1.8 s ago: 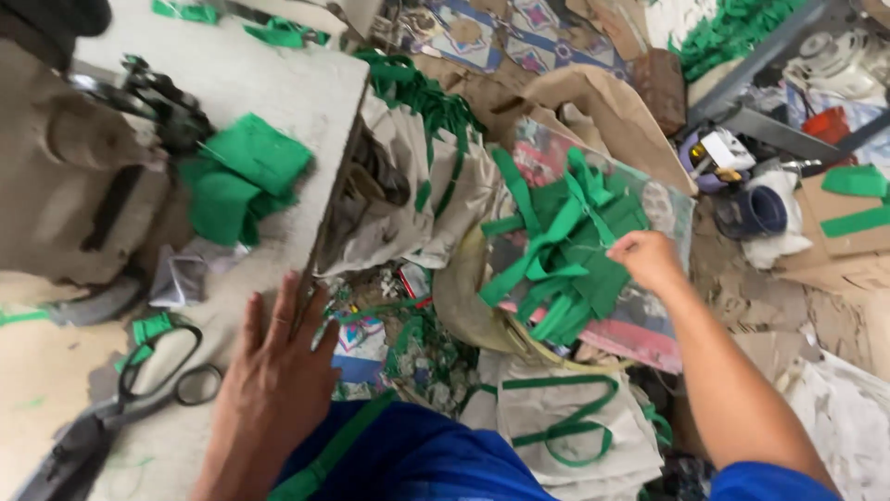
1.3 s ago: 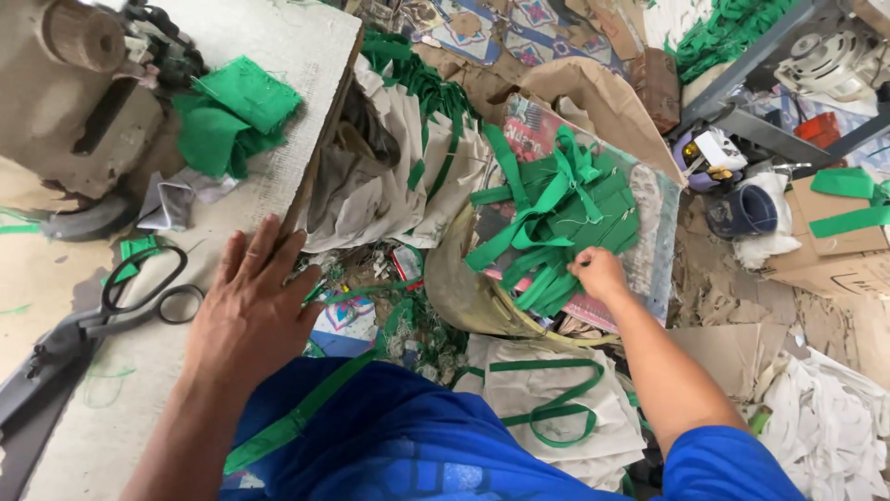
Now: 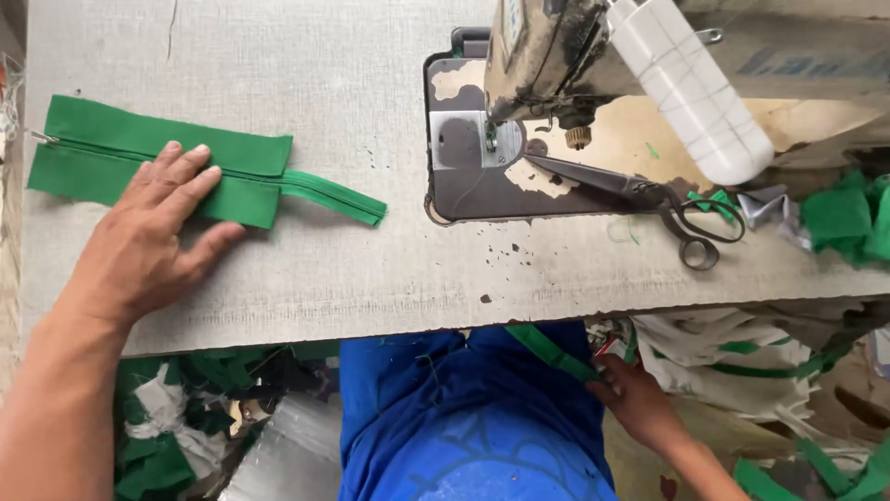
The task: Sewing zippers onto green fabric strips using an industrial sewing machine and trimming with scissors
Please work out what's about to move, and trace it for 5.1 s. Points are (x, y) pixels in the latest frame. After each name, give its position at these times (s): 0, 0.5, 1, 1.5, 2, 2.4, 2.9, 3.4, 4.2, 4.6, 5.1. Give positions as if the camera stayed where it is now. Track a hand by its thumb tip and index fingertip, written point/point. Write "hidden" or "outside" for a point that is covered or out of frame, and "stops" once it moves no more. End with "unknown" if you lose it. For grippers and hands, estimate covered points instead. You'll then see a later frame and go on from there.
green fabric zipper panel: (164, 161) (159, 162) (159, 162) (159, 162) (159, 162) (159, 162) (159, 162) (159, 162) (159, 162) (159, 162) (213, 166)
long narrow green fabric strip: (553, 352) (515, 425) (292, 219) (312, 213) (332, 204) (329, 199) (339, 198) (413, 143) (401, 144) (405, 365) (533, 335)
large black scissors: (647, 192) (647, 192) (647, 192) (647, 192) (647, 192) (647, 192) (634, 190) (636, 228) (467, 252) (641, 258) (679, 187)
left hand: (229, 235)/(216, 167) (466, 465)/(438, 452) (428, 207)/(437, 168) (459, 228)/(452, 181) (471, 196)/(480, 160) (497, 220)/(477, 164) (489, 227)/(476, 160) (384, 163)/(401, 140) (387, 158)/(390, 157) (586, 453)/(599, 449) (374, 189)/(378, 189)
right hand: (592, 386)/(590, 359) (636, 447)/(630, 427) (461, 180)/(460, 171) (534, 211)/(517, 191) (500, 171)/(508, 170) (572, 139)/(593, 143) (655, 184)/(664, 163) (685, 307)/(675, 254) (448, 316)/(467, 313) (624, 325)/(657, 306) (647, 257)/(665, 227)

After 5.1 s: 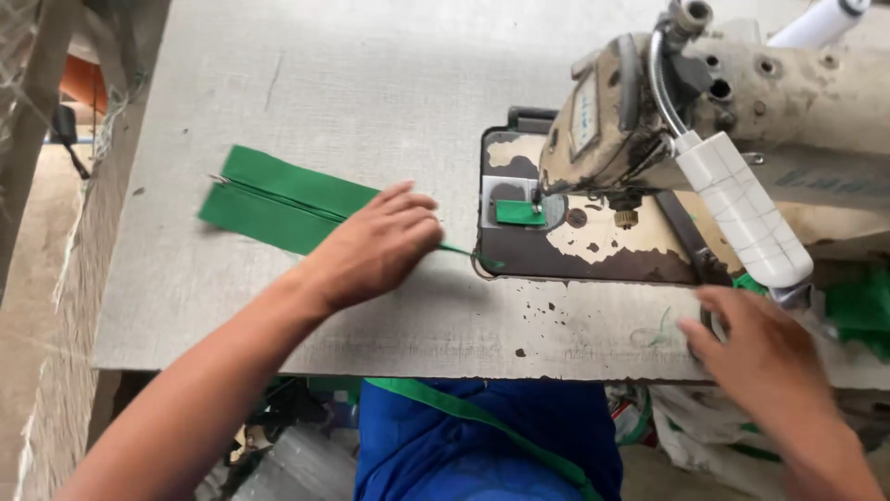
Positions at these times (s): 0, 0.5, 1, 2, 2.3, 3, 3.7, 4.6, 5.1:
green fabric zipper panel: (295, 206) (334, 217) (350, 220) (357, 222) (359, 229) (365, 230) (361, 234) (362, 229) (349, 222)
large black scissors: (706, 264) (706, 315) stops
small green fabric tab: (519, 213) (519, 213) (535, 215) (533, 219) (533, 219) (537, 215) (535, 215) (538, 214) (531, 208)
left hand: (432, 240)/(433, 240) (490, 209)/(483, 214) (513, 221)/(510, 223) (520, 211)/(518, 216) (524, 209)/(520, 213) (525, 213)/(518, 216) (522, 222)/(524, 211) (523, 226)/(527, 210) (517, 220)/(523, 206)
right hand: (674, 326)/(691, 299) (567, 243)/(559, 229) (549, 229)/(541, 212) (551, 237)/(544, 229) (556, 237)/(549, 228) (545, 236)/(536, 219) (548, 243)/(541, 225) (563, 237)/(565, 235) unknown

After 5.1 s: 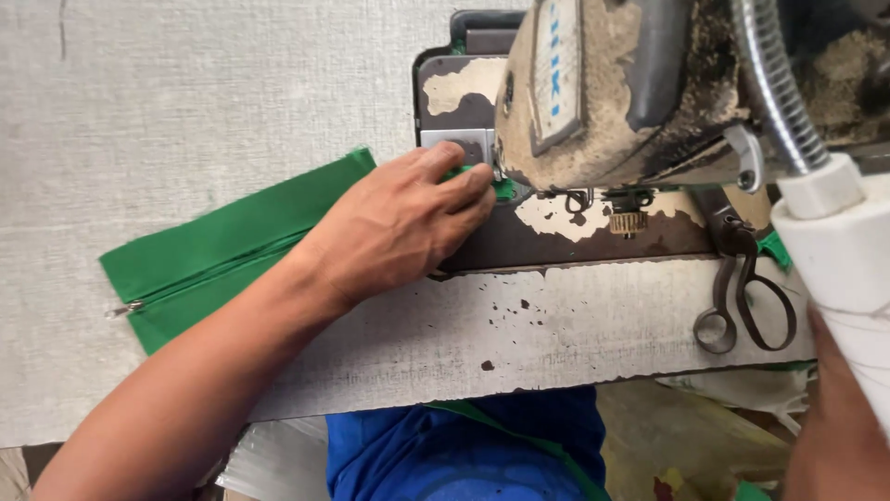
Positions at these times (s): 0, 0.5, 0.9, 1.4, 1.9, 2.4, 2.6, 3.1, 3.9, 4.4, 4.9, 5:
green fabric zipper panel: (234, 255) (244, 258) (229, 259) (132, 265) (44, 434) outside outside (49, 297) (102, 316) (214, 288) (150, 243) (173, 187)
large black scissors: (731, 234) (731, 234) (731, 234) (715, 294) (278, 457) (364, 398) (419, 352) (523, 370) (743, 250) (785, 255) stops
small green fabric tab: (502, 188) (495, 170) (489, 156) (314, 65) (246, 235) (263, 270) (272, 267) (346, 296) (386, 281) (495, 320) (417, 385) (394, 371)
left hand: (481, 215)/(490, 190) (479, 202)/(486, 189) (465, 200)/(461, 196) (312, 114)/(313, 124) (243, 276)/(247, 267) (232, 286)/(258, 281) (239, 277)/(268, 274) (316, 304)/(336, 302) (345, 290)/(364, 286) (446, 329)/(455, 318) (349, 292)/(307, 174) (340, 272)/(319, 135)

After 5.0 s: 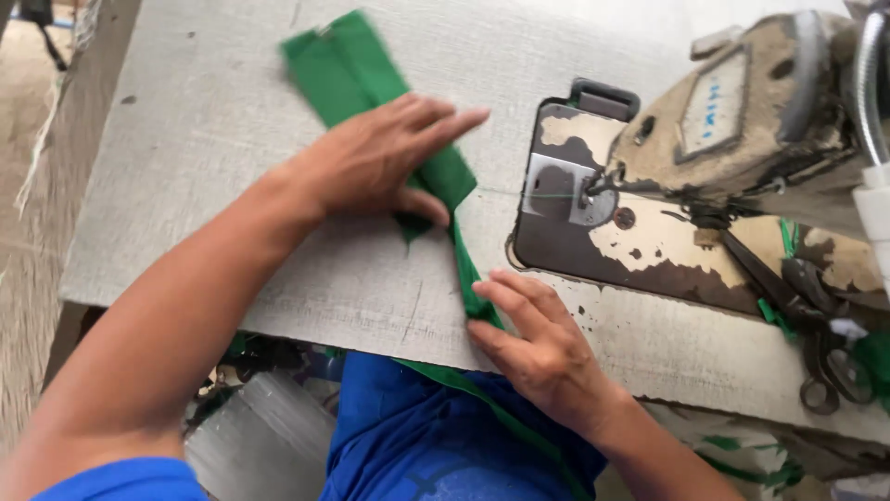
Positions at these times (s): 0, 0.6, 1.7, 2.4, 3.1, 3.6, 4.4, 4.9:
green fabric zipper panel: (373, 118) (346, 103) (347, 126) (352, 129) (343, 131) (331, 138) (321, 129) (329, 122)
small green fabric tab: (481, 312) (446, 317) (443, 307) (444, 309) (447, 300) (451, 297) (450, 285) (466, 300)
left hand: (447, 228)/(483, 116) (420, 327)/(443, 301) (439, 318)/(436, 311) (435, 312)/(431, 316) (438, 303)/(435, 308) (439, 296)/(433, 301) (427, 310)/(447, 295) (467, 308)/(460, 296)
right hand: (483, 335)/(476, 330) (454, 334)/(453, 330) (455, 312)/(448, 299) (454, 312)/(463, 314) (459, 305)/(467, 306) (467, 299)/(475, 298) (460, 311)/(455, 287) (472, 302)/(472, 298)

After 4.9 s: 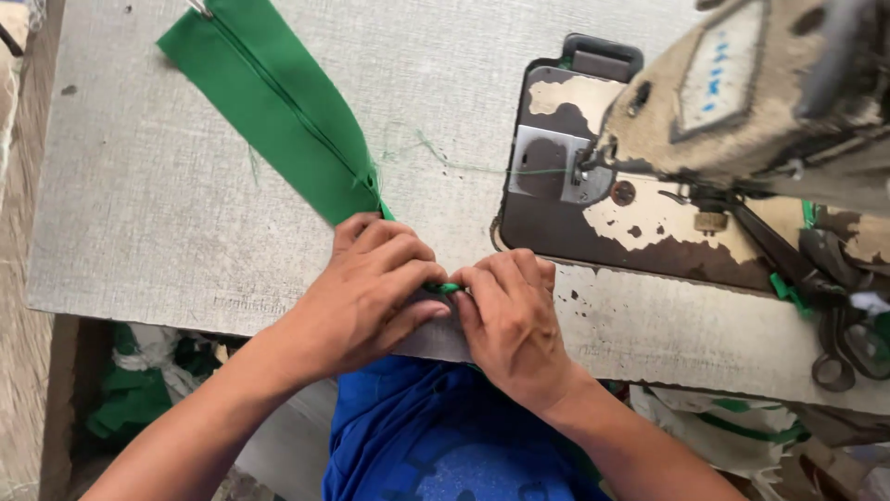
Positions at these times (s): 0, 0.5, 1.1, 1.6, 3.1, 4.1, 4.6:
green fabric zipper panel: (278, 100) (362, 147) (363, 151) (355, 146) (352, 176) (344, 170) (343, 166)
small green fabric tab: (448, 288) (564, 259) (563, 247) (566, 245) (566, 245) (579, 191) (581, 186)
left hand: (448, 298)/(442, 284) (551, 241)/(539, 251) (560, 235)/(552, 236) (560, 243)/(546, 235) (542, 310)/(556, 253) (550, 283)/(573, 194) (553, 269)/(561, 188)
right hand: (453, 291)/(455, 285) (572, 268)/(583, 273) (568, 294)/(568, 262) (567, 255)/(569, 253) (554, 303)/(567, 257) (572, 270)/(583, 197) (568, 253)/(592, 186)

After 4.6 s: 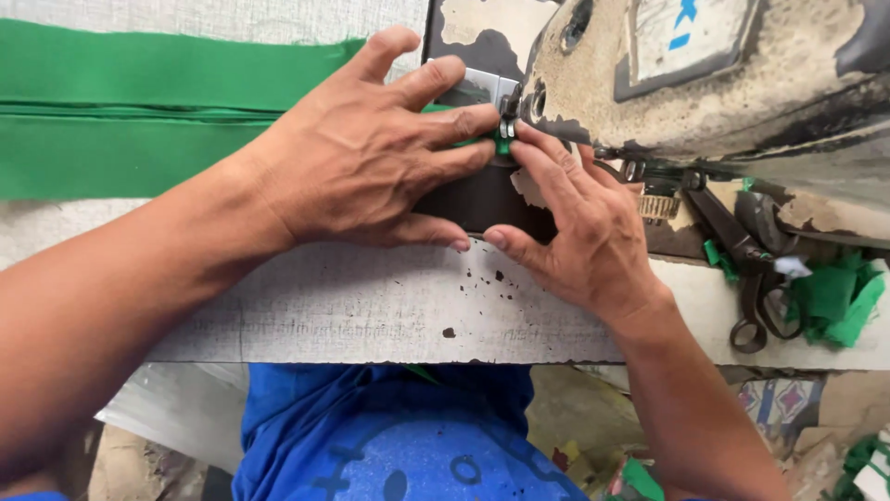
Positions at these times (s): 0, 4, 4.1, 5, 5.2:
green fabric zipper panel: (153, 111) (100, 169) (114, 176) (133, 224) (154, 221)
large black scissors: (748, 257) (748, 257) (748, 257) (748, 257) (731, 247)
small green fabric tab: (503, 145) (407, 318) (419, 316) (443, 285) (467, 253)
left hand: (469, 251)/(480, 147) (371, 319)/(391, 322) (381, 325)/(400, 324) (445, 267)/(454, 234) (439, 243)/(437, 191)
right hand: (487, 230)/(519, 144) (667, 342)/(678, 344) (468, 386)/(482, 343) (512, 295)/(534, 287) (702, 229)/(721, 201)

